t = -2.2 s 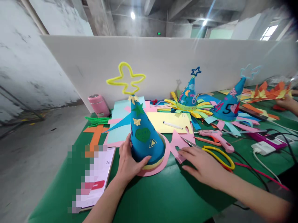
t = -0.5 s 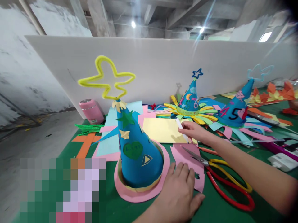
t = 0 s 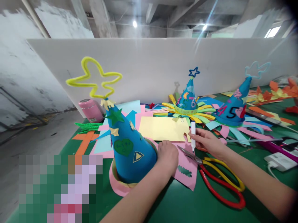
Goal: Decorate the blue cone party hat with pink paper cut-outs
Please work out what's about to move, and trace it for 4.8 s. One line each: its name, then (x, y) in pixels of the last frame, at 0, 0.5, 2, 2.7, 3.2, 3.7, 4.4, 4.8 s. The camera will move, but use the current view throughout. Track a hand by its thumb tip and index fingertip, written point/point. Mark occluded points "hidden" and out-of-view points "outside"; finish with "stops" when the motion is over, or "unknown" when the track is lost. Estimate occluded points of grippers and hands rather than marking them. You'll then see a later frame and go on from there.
white marker pen: (193, 136) (196, 133) (206, 173) (196, 173) (192, 172) (191, 170) (179, 162) (173, 157)
pale yellow paper sheet: (164, 128) (164, 128) (164, 128) (164, 128) (164, 128) (164, 128) (164, 128) (159, 122)
clear marker cap: hidden hidden (168, 171) (176, 179) (176, 181) (175, 180) hidden hidden
left hand: (171, 153)/(171, 150) (173, 142)/(174, 143) (172, 171)/(173, 175) (176, 184)/(179, 180) (178, 183)/(180, 189) (181, 181)/(179, 178) (183, 189)/(188, 183) (187, 189)/(187, 178)
right hand: (189, 134)/(190, 136) (191, 132)/(191, 134) (210, 170)/(206, 168) (192, 171)/(192, 175) (192, 170)/(191, 169) (195, 163)/(193, 165) (159, 140)/(159, 143) (154, 138)/(154, 137)

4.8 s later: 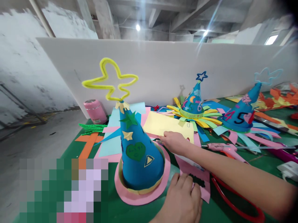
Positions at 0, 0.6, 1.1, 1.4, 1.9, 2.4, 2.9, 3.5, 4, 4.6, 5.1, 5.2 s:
orange marker pen: (223, 161) (223, 161) (223, 161) (215, 158) (210, 162) (180, 169) (184, 171) (184, 170) (183, 169) (183, 170) (183, 166) (182, 166)
clear marker cap: hidden hidden hidden hidden hidden (191, 142) (191, 141) (189, 142) (184, 148) (185, 152) (186, 148) (186, 148)
left hand: (200, 199)/(199, 187) (197, 202)/(198, 192) (196, 196)/(197, 203) (198, 199)/(197, 205) (201, 189)/(199, 181) (186, 174)/(188, 185) (189, 178)/(189, 190) (190, 179)/(188, 190) (189, 178)/(189, 189) (186, 176)/(189, 191) (185, 175)/(185, 193) (185, 174)/(187, 190)
right hand: (161, 141)/(161, 140) (169, 133)/(166, 130) (221, 140)/(218, 144) (217, 156)/(212, 154) (206, 155)/(208, 160) (193, 142)/(188, 142) (192, 133)/(188, 133) (189, 137)/(184, 135) (184, 146)/(180, 146) (184, 148)/(181, 146) (183, 151)/(180, 148) (183, 150)/(178, 147)

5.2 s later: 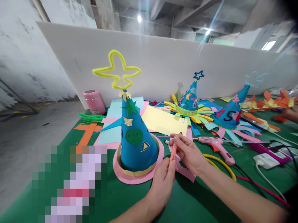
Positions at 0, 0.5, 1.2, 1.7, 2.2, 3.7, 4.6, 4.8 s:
blue cone party hat with yellow star: (136, 140) (136, 140) (136, 140) (135, 142) (136, 142) (141, 141) (164, 144) (154, 135)
white marker pen: (168, 142) (168, 142) (175, 149) (172, 147) (177, 149) (179, 149) stops
orange marker pen: (174, 152) (179, 146) (185, 138) stops
purple pipe cleaner: hidden hidden hidden hidden hidden (198, 69) (175, 183) (172, 174)
left hand: (175, 158)/(176, 171) (185, 177)/(187, 186) (176, 200)/(176, 193) (132, 166)/(115, 152) (137, 161)/(115, 144) (140, 162)/(123, 144) (154, 173)/(136, 151) (147, 161)/(129, 140)
right hand: (175, 138)/(172, 136) (169, 130)/(168, 131) (171, 149)/(169, 138) (169, 154)/(167, 144) (173, 144)/(170, 135) (199, 76)/(192, 75) (171, 148)/(165, 143) (165, 138)/(159, 134)

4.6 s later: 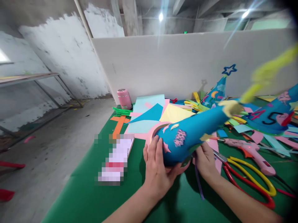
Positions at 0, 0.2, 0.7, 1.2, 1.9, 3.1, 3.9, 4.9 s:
blue cone party hat with yellow star: (186, 138) (177, 128) (157, 125) (161, 125) (165, 129) (167, 124) stops
purple pipe cleaner: (197, 173) (194, 164) (217, 135) (186, 125) (187, 123) (196, 128) stops
purple pipe cleaner: hidden hidden hidden hidden hidden (192, 99) (204, 169) (199, 165)
scissors with red and yellow handles: (240, 172) (240, 172) (240, 172) (240, 172) (240, 172) (240, 172) (233, 164) (239, 155)
left hand: (176, 160)/(162, 138) (170, 149)/(157, 128) (163, 137)/(144, 121) (166, 138)/(149, 120) (169, 142)/(152, 123) (173, 136)/(153, 120) (181, 171)/(186, 171) (182, 167)/(185, 163)
right hand: (193, 142)/(187, 137) (188, 132)/(182, 127) (198, 120)/(194, 119) (186, 126)/(186, 125) (190, 125)/(188, 123) (194, 105)/(193, 102) (237, 178)/(230, 165) (239, 157)/(229, 148)

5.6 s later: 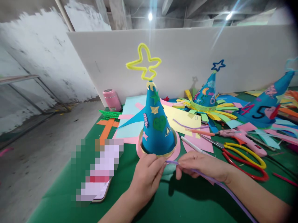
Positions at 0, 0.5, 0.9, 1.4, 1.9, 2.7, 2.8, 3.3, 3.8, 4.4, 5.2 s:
purple pipe cleaner: (210, 178) (218, 181) (214, 180) (208, 181) (213, 186) (217, 182) (215, 183) (204, 184) (204, 189) (201, 191) (201, 196)
left hand: (162, 165)/(167, 163) (160, 161)/(163, 166) (167, 172)/(172, 165) (165, 168)/(170, 171) (173, 174)/(173, 180) (177, 161)/(178, 168) (178, 163)/(178, 170) (175, 159)/(175, 167) (180, 168)/(179, 172) (178, 167)/(177, 169) (177, 165)/(175, 168)
right hand: (178, 164)/(179, 180) (182, 165)/(190, 174) (182, 172)/(189, 182) (173, 165)/(177, 175) (176, 163)/(179, 172) (181, 151)/(183, 156) (181, 152)/(183, 157) (181, 154)/(182, 160) (179, 161)/(182, 167) (180, 162)/(182, 165) (176, 158)/(179, 164)

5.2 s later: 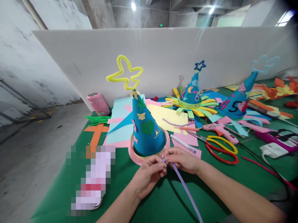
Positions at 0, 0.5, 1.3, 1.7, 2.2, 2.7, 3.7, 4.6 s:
purple pipe cleaner: (186, 188) (180, 190) (189, 201) (191, 197) (175, 211) (170, 204) (153, 203) (167, 194)
left hand: (166, 164)/(164, 167) (158, 154)/(160, 160) (158, 155)/(158, 163) (160, 157)/(159, 164) (158, 154)/(156, 162) (171, 169)/(178, 179) (168, 166)/(170, 175) (171, 174)/(174, 185)
right hand: (165, 158)/(168, 162) (162, 152)/(166, 157) (163, 158)/(163, 162) (162, 158)/(165, 165) (159, 160)/(161, 168) (168, 147)/(171, 154) (161, 156)/(164, 161) (161, 157)/(164, 163)

